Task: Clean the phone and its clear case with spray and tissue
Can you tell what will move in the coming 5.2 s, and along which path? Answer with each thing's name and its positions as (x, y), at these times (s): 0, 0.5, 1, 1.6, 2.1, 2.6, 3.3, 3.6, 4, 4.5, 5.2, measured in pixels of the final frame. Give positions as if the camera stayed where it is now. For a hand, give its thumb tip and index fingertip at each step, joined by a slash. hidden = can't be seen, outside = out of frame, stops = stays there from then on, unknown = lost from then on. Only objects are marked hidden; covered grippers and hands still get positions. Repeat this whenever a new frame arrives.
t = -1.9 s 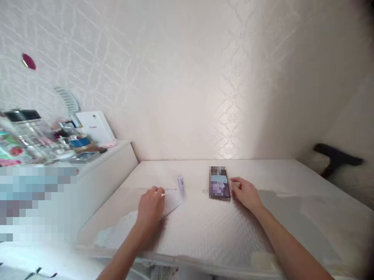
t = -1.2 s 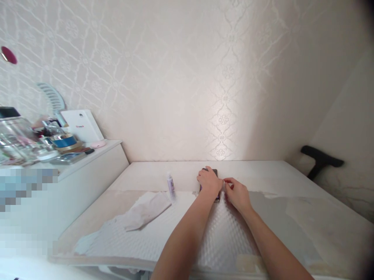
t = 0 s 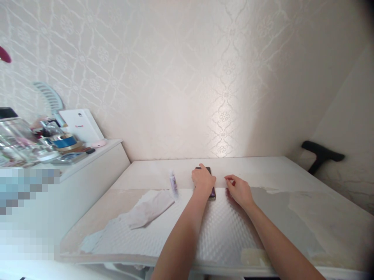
small lilac spray bottle: (174, 183) (174, 183) (174, 183) (181, 168) (197, 178) (185, 174) (194, 177) (201, 179) (207, 184) (213, 184) (214, 179)
white tissue: (152, 208) (152, 208) (152, 208) (152, 208) (152, 208) (152, 208) (152, 208) (152, 208) (158, 204) (185, 185) (185, 188)
left hand: (213, 177)/(201, 166) (200, 195)/(198, 187) (155, 196)/(149, 192) (186, 166)/(185, 167) (201, 179)/(200, 176) (194, 174)/(195, 176) (199, 172)/(202, 165) (195, 185)/(192, 170) (162, 198)/(159, 202) (188, 170)/(185, 172) (187, 171)/(187, 175)
right hand: (229, 181)/(225, 179) (229, 181)/(225, 180) (229, 182)/(225, 180) (223, 177)/(221, 173) (201, 174)/(202, 175) (226, 168)/(228, 168) (198, 185)/(195, 174) (201, 185)/(198, 178) (207, 172)/(199, 184) (212, 169)/(212, 189) (205, 173)/(211, 184)

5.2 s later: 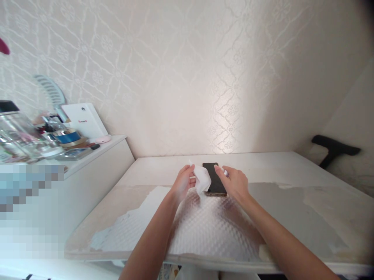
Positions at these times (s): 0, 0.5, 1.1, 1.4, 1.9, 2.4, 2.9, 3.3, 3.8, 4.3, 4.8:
black smartphone: (214, 180) (214, 180) (214, 180) (214, 180) (214, 180) (213, 178) (208, 181) (209, 182) (207, 181) (207, 187) (208, 188)
clear phone case with illustrated back: (216, 195) (216, 195) (216, 195) (216, 195) (216, 195) (214, 195) (211, 200) (212, 201) (214, 205) (208, 215) (209, 219)
small lilac spray bottle: (226, 173) (250, 158) (257, 164) stops
white tissue: (202, 181) (202, 179) (187, 184) (187, 189) (175, 180) stops
left hand: (197, 166)/(196, 170) (193, 164)/(194, 167) (182, 169)/(183, 172) (180, 175)/(172, 167) (188, 175)/(188, 169) (202, 175)/(200, 167) (195, 169)/(197, 172) (196, 170)/(199, 176) (196, 166)/(199, 175) (201, 164)/(204, 171) (200, 164)/(205, 170)
right hand: (215, 168)/(220, 179) (244, 156)/(244, 158) (248, 164)/(251, 162) (255, 157)/(266, 154) (220, 175)/(220, 165) (222, 178)/(218, 167) (216, 177)/(215, 167) (216, 179)/(215, 167) (215, 178)/(214, 165) (217, 167)/(211, 166) (216, 167)/(212, 172)

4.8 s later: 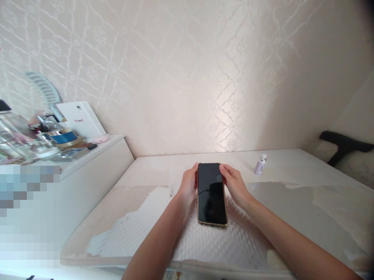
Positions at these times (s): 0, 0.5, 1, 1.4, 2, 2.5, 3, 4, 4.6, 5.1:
black smartphone: (212, 194) (204, 197) (200, 200) (202, 194) (201, 188) (177, 169) (171, 175) (161, 186) stops
clear phone case with illustrated back: (213, 225) (201, 226) (190, 228) (194, 220) (200, 205) (207, 183) (220, 195) stops
white tissue: (175, 182) (175, 182) (175, 182) (175, 182) (175, 182) (175, 182) (175, 182) (184, 188) (215, 173) (211, 186)
left hand: (201, 163)/(207, 169) (202, 165)/(206, 173) (203, 169)/(205, 178) (209, 170)/(203, 162) (214, 175)/(210, 160) (167, 153)/(160, 149) unknown
right hand: (219, 167)/(214, 172) (217, 171)/(211, 170) (216, 180)/(209, 176) (217, 176)/(212, 171) (217, 172)/(214, 167) (225, 170)/(222, 165) (225, 172)/(217, 168) (221, 171)/(217, 169) (213, 172)/(213, 160) (213, 183)/(208, 184)

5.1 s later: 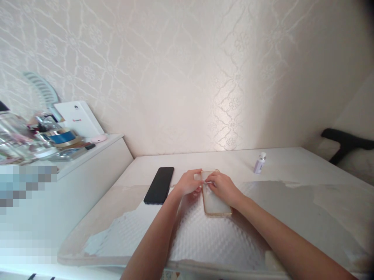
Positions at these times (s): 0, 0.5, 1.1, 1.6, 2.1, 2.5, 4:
white tissue: (208, 185) (205, 186) (203, 177) (202, 175) (206, 183) (215, 199) (219, 183)
left hand: (205, 183)/(204, 173) (206, 185)/(208, 174) (204, 185)/(205, 171) (206, 187)/(209, 173) (205, 186)/(203, 171) (205, 187)/(208, 173) (204, 187)/(209, 180)
right hand: (211, 182)/(206, 183) (213, 189)/(202, 193) (211, 177)/(204, 177) (209, 175)/(201, 174) (211, 182)/(203, 183) (218, 199)/(210, 204) (225, 186)/(224, 190)

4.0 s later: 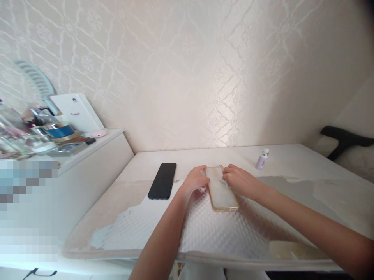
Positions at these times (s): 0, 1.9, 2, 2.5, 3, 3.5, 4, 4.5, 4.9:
clear phone case with illustrated back: (221, 188) hidden (218, 185) (211, 183) (207, 180) (200, 174) (200, 171) (198, 167) (197, 166)
white tissue: (224, 178) (237, 184) (239, 172) (218, 154) (212, 168) (215, 182) (209, 177) (207, 179) (214, 180)
right hand: (228, 181)/(227, 185) (233, 186)/(230, 188) (234, 174)/(231, 175) (220, 156)/(215, 154) (219, 170)/(208, 167) (218, 188)/(210, 177) (218, 185)/(210, 176) (214, 190)/(205, 183) (219, 189)/(209, 184)

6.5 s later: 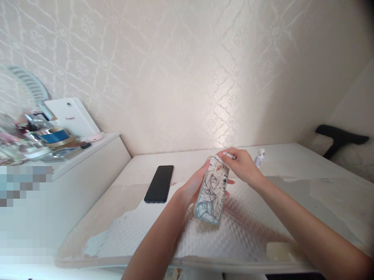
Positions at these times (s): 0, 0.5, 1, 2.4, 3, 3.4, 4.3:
black smartphone: (159, 184) (159, 184) (159, 184) (159, 184) (159, 184) (159, 184) (166, 178)
clear phone case with illustrated back: (212, 190) (204, 177) (208, 181) (198, 180) (214, 179) stops
white tissue: (224, 156) (198, 183) (221, 156) (231, 156) (231, 158) (231, 158) (216, 175)
left hand: (212, 164)/(230, 173) (195, 157)/(216, 161) (199, 157)/(219, 162) (191, 154)/(184, 158) (216, 156)/(201, 157) (202, 159)/(190, 157) (174, 175)/(161, 165)
right hand: (223, 155)/(218, 156) (205, 190)/(195, 184) (221, 163)/(212, 158) (231, 160)/(225, 154) (231, 161)/(224, 156) (231, 161)/(225, 156) (215, 176)/(212, 180)

